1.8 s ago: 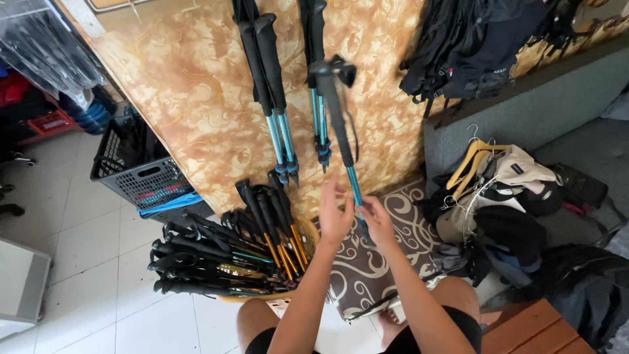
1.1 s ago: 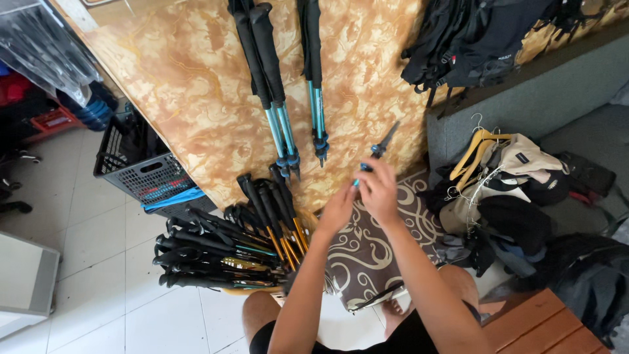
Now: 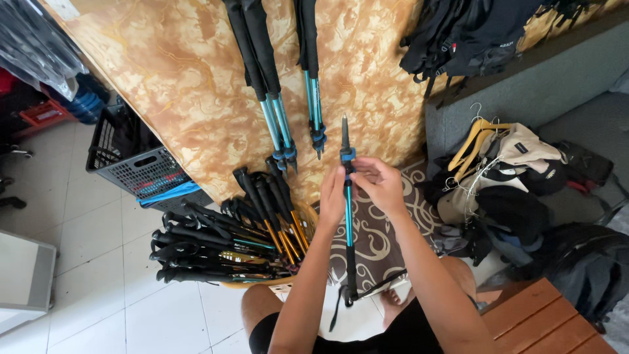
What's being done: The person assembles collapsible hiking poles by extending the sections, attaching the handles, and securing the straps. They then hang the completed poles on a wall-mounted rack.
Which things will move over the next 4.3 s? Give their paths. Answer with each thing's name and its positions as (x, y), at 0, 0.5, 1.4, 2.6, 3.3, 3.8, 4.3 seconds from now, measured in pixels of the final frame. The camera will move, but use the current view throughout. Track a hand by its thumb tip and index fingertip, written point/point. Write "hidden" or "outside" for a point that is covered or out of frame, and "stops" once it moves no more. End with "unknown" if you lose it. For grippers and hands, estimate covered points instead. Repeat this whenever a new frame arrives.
blue hiking pole with black grip: (349, 221) (347, 225) (351, 213) (359, 218) (362, 217) (356, 220) (349, 224)
left hand: (342, 169)/(356, 167) (351, 173)/(358, 170) (355, 170)/(352, 165) (360, 183)/(350, 168) (352, 181)/(356, 182) (352, 181)/(352, 185) (348, 186)/(349, 178)
right hand: (350, 176)/(358, 157) (346, 168)/(351, 155) (347, 183)/(352, 173) (354, 174)/(363, 162) (351, 179)/(353, 163) (355, 180)/(353, 164) (350, 197)/(352, 174)

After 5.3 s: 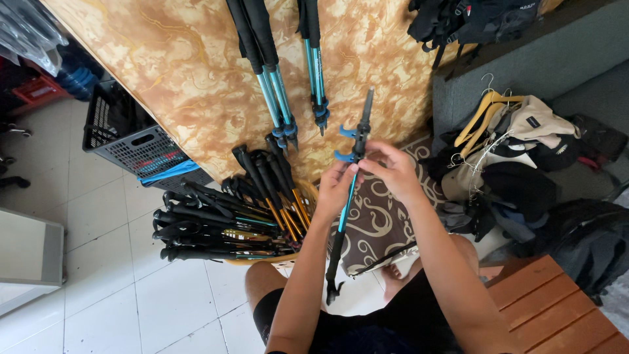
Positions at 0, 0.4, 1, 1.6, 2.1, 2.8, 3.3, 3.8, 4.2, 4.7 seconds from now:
left hand: (354, 165)/(359, 160) (353, 164)/(358, 162) (354, 163)/(361, 163) (355, 166)/(362, 175) (357, 175)/(364, 176) (354, 171)/(353, 164) (356, 172)/(354, 162) (358, 174)/(355, 163) (359, 178)/(361, 176) (355, 177)/(357, 174)
right hand: (356, 165)/(359, 148) (360, 162)/(364, 148) (367, 158)/(366, 154) (366, 161)/(366, 160) (362, 145)/(362, 133) (354, 169)/(353, 161) (360, 168)/(359, 167) (358, 168)/(357, 158) (339, 172)/(357, 161) (339, 173)/(349, 160)

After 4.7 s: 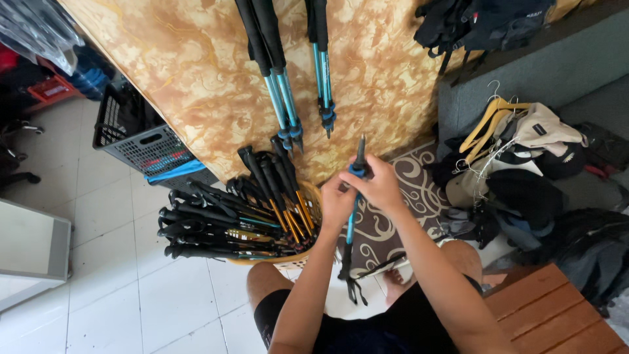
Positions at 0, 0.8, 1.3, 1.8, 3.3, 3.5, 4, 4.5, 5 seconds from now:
blue hiking pole with black grip: (351, 224) (358, 222) (355, 226) (348, 222) (350, 225) (347, 230) (350, 235) (351, 233) (365, 171)
left hand: (359, 180)/(361, 177) (374, 196)/(377, 184) (373, 194)/(379, 188) (360, 182)/(368, 176) (360, 185)/(367, 178) (360, 184)/(367, 185) (363, 185)/(367, 195) (365, 187)/(368, 188) (358, 183)/(366, 186)
right hand: (343, 175)/(353, 163) (360, 150)/(365, 159) (383, 122)/(383, 141) (359, 162)/(361, 145) (352, 190)/(356, 167) (349, 185)/(356, 166) (349, 181)/(354, 167) (351, 175)/(355, 168) (354, 206)/(347, 201)

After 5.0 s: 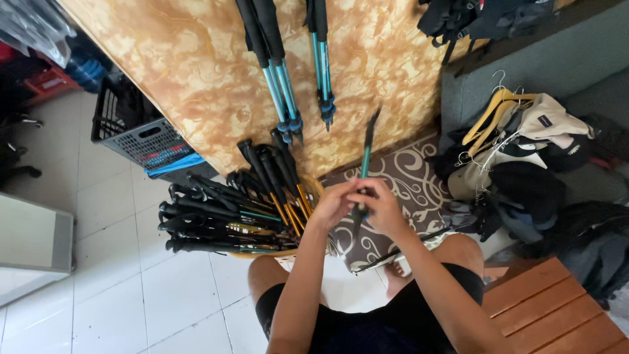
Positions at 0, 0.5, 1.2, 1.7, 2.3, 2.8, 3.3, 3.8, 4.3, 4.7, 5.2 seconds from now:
blue hiking pole with black grip: (366, 165) (373, 147) (350, 193) (347, 195) (350, 207) (349, 220) (351, 219) (356, 212) (352, 215) (344, 186) (342, 160)
left hand: (359, 178)/(367, 180) (378, 211)/(373, 187) (347, 149)/(349, 140) (358, 174)/(351, 160) (349, 170)/(348, 161) (349, 171)/(355, 173) (354, 169)/(353, 162) (351, 164)/(343, 143) (350, 146)/(344, 136) (345, 90)/(336, 71) (350, 101)/(342, 83)
right hand: (355, 201)/(347, 196) (365, 174)/(377, 151) (351, 188)/(338, 203) (350, 143)/(348, 127) (341, 172)/(345, 170) (351, 180)/(355, 175) (353, 168)/(353, 157) (351, 167)/(349, 149) (344, 148)/(345, 131) (338, 78)/(342, 56) (329, 33)/(333, 12)

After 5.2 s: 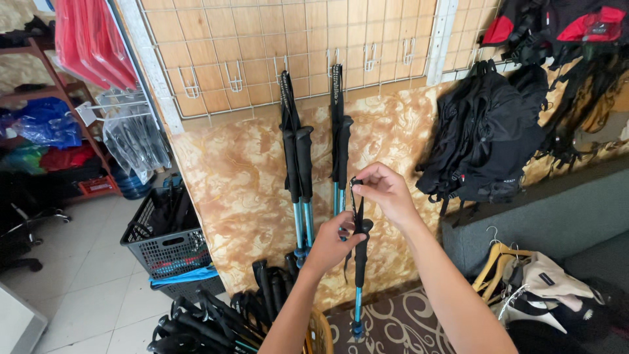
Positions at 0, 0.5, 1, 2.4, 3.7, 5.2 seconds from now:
blue hiking pole with black grip: (359, 285) (350, 277) (345, 222) (342, 190) (337, 204) (337, 204)
left hand: (367, 236)/(361, 222) (352, 199)/(348, 204) (344, 135)/(343, 139) (334, 116)/(336, 112) (344, 282)/(341, 266) outside/(270, 347)
right hand: (355, 188)/(358, 176) (351, 161)/(353, 150) (351, 94)/(352, 86) (338, 96)/(342, 81) (339, 277)/(338, 265) (266, 349)/(263, 344)

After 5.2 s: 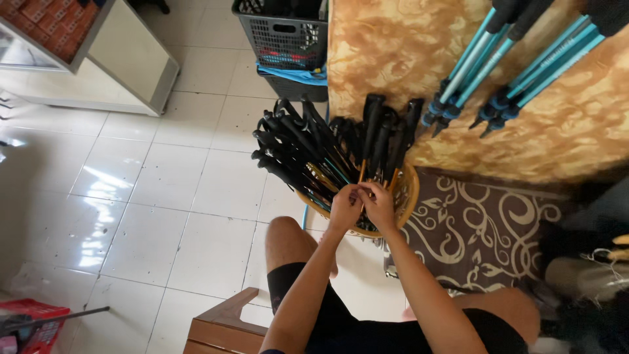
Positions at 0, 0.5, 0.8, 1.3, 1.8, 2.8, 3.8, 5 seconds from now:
blue hiking pole with black grip: (307, 192) (307, 192) (307, 192) (307, 182) (355, 167) (533, 186) (573, 130) (389, 145)
left hand: (361, 195)/(362, 188) (331, 185)/(326, 177) (303, 175)/(276, 177) (306, 173)/(297, 174) (355, 170)/(353, 160) (478, 218)/(482, 206) (525, 197)/(535, 185) (498, 219)/(501, 209)
right hand: (359, 189)/(357, 184) (329, 177)/(326, 172) (319, 174)/(316, 168) (300, 181)/(300, 169) (360, 140)/(371, 130) (564, 194)/(613, 174) (459, 229)/(478, 216) (488, 221)/(491, 217)

